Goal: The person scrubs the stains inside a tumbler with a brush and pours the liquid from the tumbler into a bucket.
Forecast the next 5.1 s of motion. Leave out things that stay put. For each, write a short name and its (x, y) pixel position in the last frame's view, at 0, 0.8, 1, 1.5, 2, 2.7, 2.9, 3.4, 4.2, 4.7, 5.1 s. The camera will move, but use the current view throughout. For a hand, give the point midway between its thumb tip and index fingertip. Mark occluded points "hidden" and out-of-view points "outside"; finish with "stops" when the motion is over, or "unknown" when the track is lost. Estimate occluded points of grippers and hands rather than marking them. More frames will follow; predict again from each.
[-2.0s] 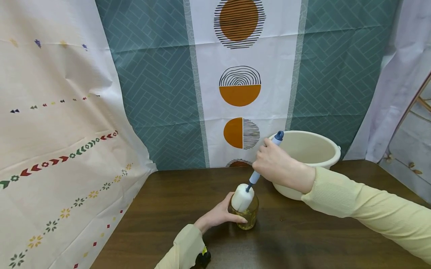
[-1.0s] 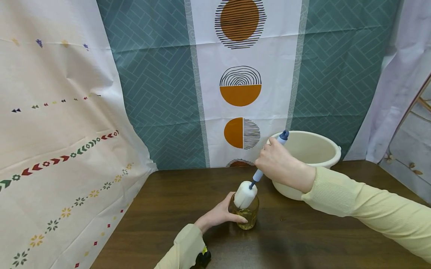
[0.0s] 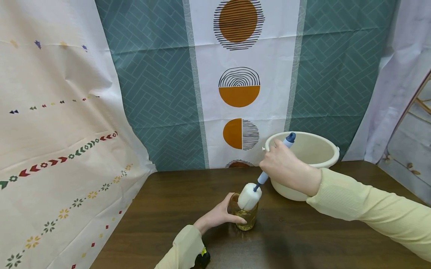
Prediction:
white sponge brush with blue handle: (265, 175) (266, 178) (263, 180) (260, 183) (258, 184) (256, 188) (256, 188) (257, 188) (257, 184) stops
right hand: (270, 166) (271, 170) (270, 172) (264, 174) (262, 174) (259, 180) (259, 180) (260, 179) stops

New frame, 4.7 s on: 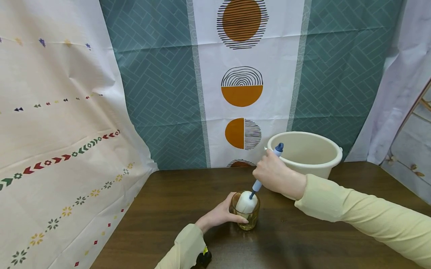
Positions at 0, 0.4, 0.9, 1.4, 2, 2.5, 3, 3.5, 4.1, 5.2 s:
white sponge brush with blue handle: (259, 183) (257, 184) (257, 184) (258, 182) (260, 180) (259, 178) (257, 175) (259, 173) (262, 173) (264, 175)
right hand: (263, 175) (261, 176) (258, 177) (260, 173) (261, 171) (260, 171) (261, 167) (264, 164) stops

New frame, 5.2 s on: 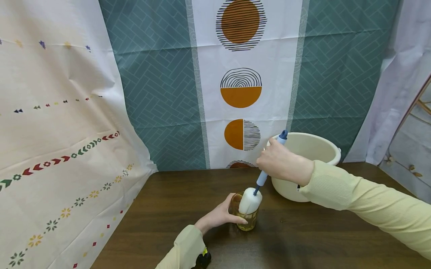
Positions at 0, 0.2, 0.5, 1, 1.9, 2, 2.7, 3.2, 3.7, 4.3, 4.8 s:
white sponge brush with blue handle: (263, 176) (262, 176) (262, 176) (259, 175) (262, 173) (263, 173) (266, 176) (265, 178) (261, 181) (260, 184) (258, 187)
right hand: (265, 167) (265, 168) (264, 168) (263, 167) (267, 163) (268, 163) (270, 166) (268, 169) (265, 173) (264, 175) (261, 179)

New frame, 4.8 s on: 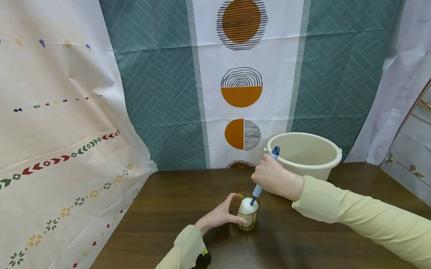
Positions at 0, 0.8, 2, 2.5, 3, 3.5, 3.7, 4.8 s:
right hand: (261, 179) (262, 178) (261, 174) (260, 176) (256, 175) (258, 174) (259, 173) (257, 170)

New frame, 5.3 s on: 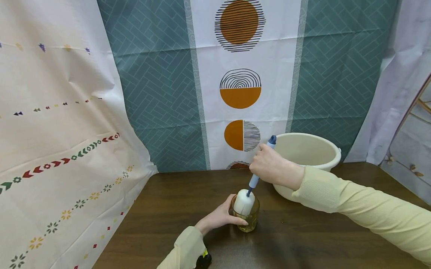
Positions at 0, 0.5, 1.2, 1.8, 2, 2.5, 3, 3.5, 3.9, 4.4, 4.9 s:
white sponge brush with blue handle: (255, 178) (258, 177) (262, 178) (265, 180) (264, 181) (271, 182) (277, 185) (283, 186) (286, 186) (290, 189) (306, 189)
right hand: (259, 169) (262, 169) (266, 169) (268, 173) (269, 175) (275, 182) (282, 186) (289, 189) (292, 190) (297, 193) (312, 193)

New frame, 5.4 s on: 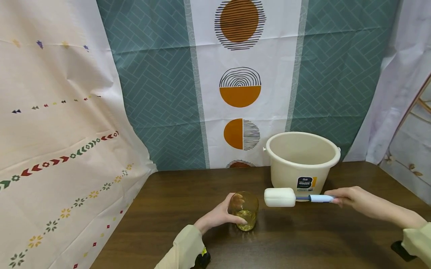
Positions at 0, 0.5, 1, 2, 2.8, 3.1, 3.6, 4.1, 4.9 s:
white sponge brush with blue handle: (321, 198) (326, 211) (326, 214) (328, 221) stops
amber glass tumbler: (245, 211) (245, 212) (245, 212) (245, 212) (245, 212) (245, 212) (246, 211) (246, 212) (245, 197)
left hand: (242, 209) (241, 209) (242, 208) (242, 208) (242, 208) (242, 208) (242, 209) (242, 209) (243, 193)
right hand: (327, 201) (331, 213) (330, 217) (331, 224) (328, 189) (340, 157) (334, 141) (331, 146) (331, 146)

